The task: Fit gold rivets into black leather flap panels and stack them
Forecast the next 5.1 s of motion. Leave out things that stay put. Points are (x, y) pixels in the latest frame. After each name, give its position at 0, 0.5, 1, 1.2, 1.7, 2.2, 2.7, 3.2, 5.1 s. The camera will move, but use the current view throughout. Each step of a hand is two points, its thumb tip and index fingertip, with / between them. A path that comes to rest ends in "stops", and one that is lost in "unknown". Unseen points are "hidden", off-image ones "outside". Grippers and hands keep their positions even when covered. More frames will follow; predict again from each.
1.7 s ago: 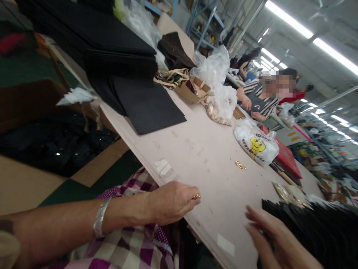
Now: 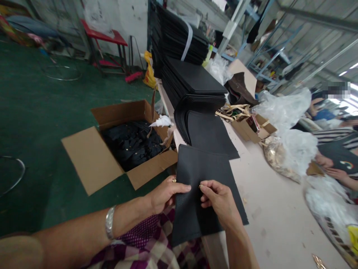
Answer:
black leather flap panel: (205, 193) (215, 196) (276, 267) (274, 266) (281, 263) (271, 263) (257, 254) (252, 248) hidden
handful of gold rivet studs: (174, 180) (181, 188) (214, 249) outside outside outside hidden hidden hidden
small gold rivet: hidden hidden hidden hidden (318, 254) (320, 257) (247, 257) (246, 254) hidden
left hand: (192, 188)/(186, 194) (205, 198)/(205, 200) outside outside outside outside outside outside unknown
right hand: (200, 184)/(199, 187) (211, 186)/(216, 183) unknown

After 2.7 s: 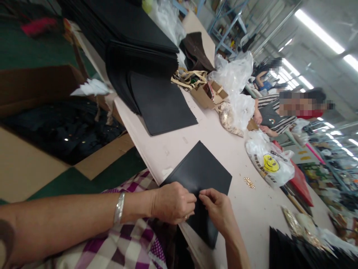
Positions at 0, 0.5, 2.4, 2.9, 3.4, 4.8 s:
black leather flap panel: (198, 190) (198, 190) outside hidden hidden hidden
handful of gold rivet studs: hidden hidden hidden hidden (200, 220) (127, 148)

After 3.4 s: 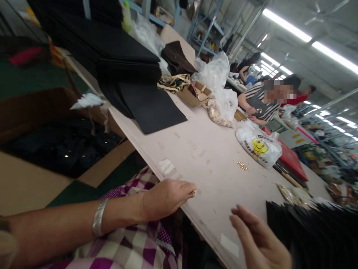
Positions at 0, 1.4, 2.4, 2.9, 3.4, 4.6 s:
black leather flap panel: (153, 106) (155, 111) (158, 154) (154, 154) (194, 174) (192, 176)
handful of gold rivet studs: (193, 193) (124, 146) (121, 149) (119, 151) hidden hidden
left hand: (192, 196)/(195, 196) (137, 143)/(138, 143) unknown
right hand: (225, 211)/(226, 203) (156, 123)/(153, 125) (143, 146)/(147, 149) (152, 143)/(160, 141) (219, 172)/(218, 169) (207, 169)/(207, 172)

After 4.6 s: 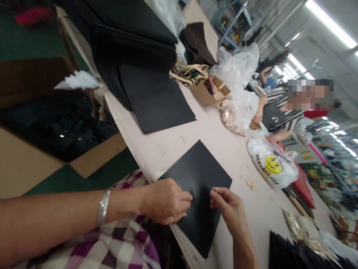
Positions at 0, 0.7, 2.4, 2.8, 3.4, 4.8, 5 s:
black leather flap panel: (194, 194) (197, 194) (244, 200) hidden hidden hidden hidden
black leather flap panel: (157, 99) (157, 99) (157, 99) (157, 99) (157, 99) (159, 155) (161, 157)
handful of gold rivet studs: hidden hidden hidden hidden (202, 243) (98, 150) (104, 151)
small gold rivet: (211, 191) (194, 197) (340, 226) hidden hidden hidden hidden
right hand: (214, 190)/(212, 190) (195, 196)/(197, 200) outside unknown

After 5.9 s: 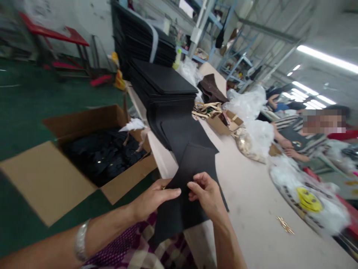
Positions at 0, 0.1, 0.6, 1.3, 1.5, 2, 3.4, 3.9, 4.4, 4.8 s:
black leather flap panel: (189, 191) (196, 192) (240, 246) (243, 243) (236, 240) (231, 238) (262, 242) hidden hidden hidden
handful of gold rivet studs: (169, 192) (171, 194) hidden hidden hidden hidden hidden hidden (233, 267) (203, 228)
small gold rivet: hidden hidden hidden hidden (265, 214) (225, 241) (263, 246) hidden hidden hidden
left hand: (182, 190)/(187, 191) (194, 198)/(201, 191) (204, 258)/(231, 251) (218, 257)/(230, 261) (217, 259)/(222, 260) (218, 265)/(216, 259) unknown
right hand: (188, 181)/(193, 180) (199, 184)/(204, 182) (270, 241)/(265, 233) (278, 215)/(277, 213) (265, 214)/(263, 215) (229, 243)/(225, 248) (325, 268)/(321, 241) unknown

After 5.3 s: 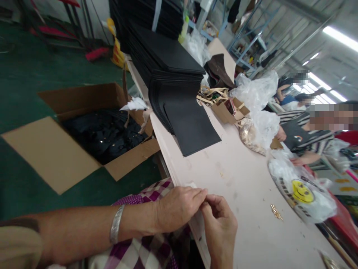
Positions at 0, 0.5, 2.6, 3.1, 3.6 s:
black leather flap panel: (192, 127) (192, 128) (251, 213) (228, 208) (228, 205)
handful of gold rivet studs: (180, 179) (162, 153) hidden hidden hidden
left hand: (201, 205)/(209, 197) (176, 156)/(175, 151) (215, 218)/(240, 219) (212, 243)/(219, 228) (213, 235)/(221, 228)
right hand: (203, 201)/(202, 200) (199, 144)/(196, 144) unknown

